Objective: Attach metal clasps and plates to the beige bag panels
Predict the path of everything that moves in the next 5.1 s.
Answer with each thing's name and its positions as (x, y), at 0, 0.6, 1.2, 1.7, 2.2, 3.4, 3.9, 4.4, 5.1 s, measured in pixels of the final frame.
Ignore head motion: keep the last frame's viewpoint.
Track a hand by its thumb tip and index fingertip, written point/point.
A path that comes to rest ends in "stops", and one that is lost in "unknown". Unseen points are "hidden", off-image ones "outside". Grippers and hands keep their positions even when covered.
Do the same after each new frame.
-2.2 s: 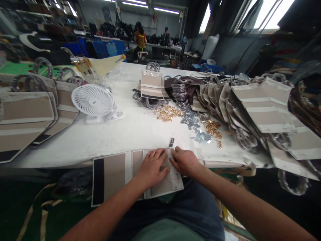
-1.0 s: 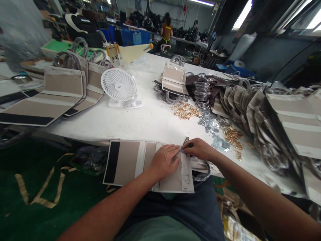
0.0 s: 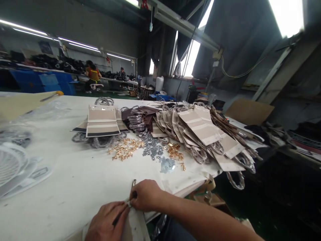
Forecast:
beige and burgundy bag panel with handles: (90, 234) outside outside outside outside outside outside stops
metal pressing tool: (134, 195) (144, 200) (144, 205) (143, 200) (142, 197) (158, 156) (146, 219) (146, 221) (146, 231)
small silver backing plate: (128, 202) (132, 211) (132, 212) (132, 210) (131, 210) (134, 214) (134, 217) stops
small silver plate with holes: hidden hidden hidden hidden hidden (156, 162) (138, 240) (139, 237) (139, 238)
left hand: (127, 210)/(128, 206) (128, 216)/(133, 212) (128, 216)/(132, 212) (129, 216)/(132, 211) (129, 216)/(133, 214) (135, 221)/(134, 213) (137, 226)/(135, 211) stops
right hand: (131, 204)/(129, 201) (139, 212)/(134, 214) (139, 213)/(133, 215) (136, 210)/(137, 215) (139, 207)/(137, 208) (156, 162)/(157, 161) (137, 238)/(139, 238) (139, 233)/(139, 237) (139, 235)/(138, 235)

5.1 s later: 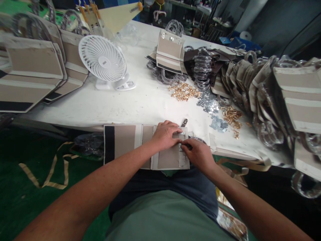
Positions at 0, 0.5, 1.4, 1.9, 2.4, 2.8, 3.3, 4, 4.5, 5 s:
metal pressing tool: (188, 147) (187, 150) (186, 150) (207, 146) (192, 125) (186, 121) (179, 121) (184, 126) (186, 127) (191, 129)
left hand: (182, 140)/(182, 133) (181, 141)/(182, 133) (180, 139)/(182, 132) (181, 140)/(182, 131) (180, 139)/(182, 130) (181, 139)/(180, 131) (180, 139)/(178, 131) (181, 140)/(179, 133) (181, 140)/(180, 130) (177, 176)/(181, 158)
right hand: (183, 145)/(181, 145) (183, 149)/(181, 146) (183, 149)/(181, 144) (212, 123)/(212, 135) (209, 108)/(207, 122) (183, 103)/(187, 119) (169, 114)/(178, 127) (181, 114)/(185, 130) (191, 113)/(195, 126) (188, 113)/(192, 127)

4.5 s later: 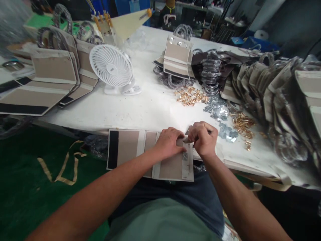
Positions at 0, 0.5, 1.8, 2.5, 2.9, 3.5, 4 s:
beige and burgundy bag panel with handles: (150, 154) (153, 156) (153, 153) (151, 154) (151, 156) (159, 164) outside
metal pressing tool: (191, 139) (195, 140) (196, 153) (184, 152) (191, 158) (264, 177) hidden
left hand: (185, 149)/(184, 138) (179, 189)/(184, 169) (177, 178)/(187, 160) (177, 179)/(186, 161) (177, 180)/(186, 161) (150, 173)/(153, 133) (206, 198)/(201, 150)
right hand: (197, 123)/(201, 138) (193, 123)/(197, 138) (204, 137)/(206, 151) (174, 143)/(185, 156) (196, 139)/(200, 156) (238, 173)/(234, 154) outside/(313, 173)

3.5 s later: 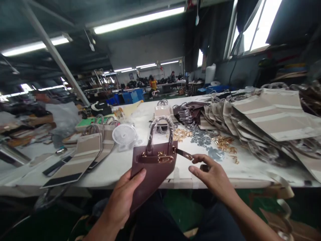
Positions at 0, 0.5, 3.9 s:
beige and burgundy bag panel with handles: (152, 171) (180, 188) (176, 203)
left hand: (147, 170)/(149, 160) (160, 168)/(163, 158) (180, 177)/(182, 178)
right hand: (189, 168)/(193, 161) (204, 143)/(208, 156) (184, 172)/(194, 183)

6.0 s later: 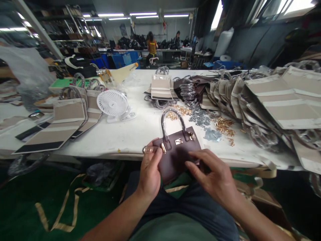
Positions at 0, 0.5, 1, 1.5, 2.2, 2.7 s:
beige and burgundy bag panel with handles: (178, 157) (212, 184) (217, 192) (194, 172) (199, 165) (200, 167)
metal pressing tool: hidden hidden (210, 140) (180, 140) (222, 136) hidden
small silver backing plate: hidden hidden (170, 196) (166, 174) (169, 169) (171, 174)
small silver plate with holes: hidden hidden (183, 173) (170, 161) (173, 156) (172, 158)
left hand: (161, 151)/(159, 141) (173, 153)/(154, 121) (151, 173)/(158, 147) (170, 163)/(172, 163) (174, 156)/(172, 158) (174, 157)/(173, 160)
right hand: (188, 164)/(188, 155) (221, 150)/(218, 148) (201, 149)/(198, 151) (177, 147)/(176, 147) (212, 136)/(212, 137) unknown

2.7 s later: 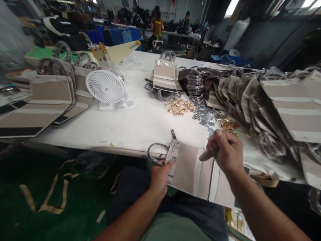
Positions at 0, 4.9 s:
left hand: (176, 160)/(174, 161) (175, 156)/(177, 143)

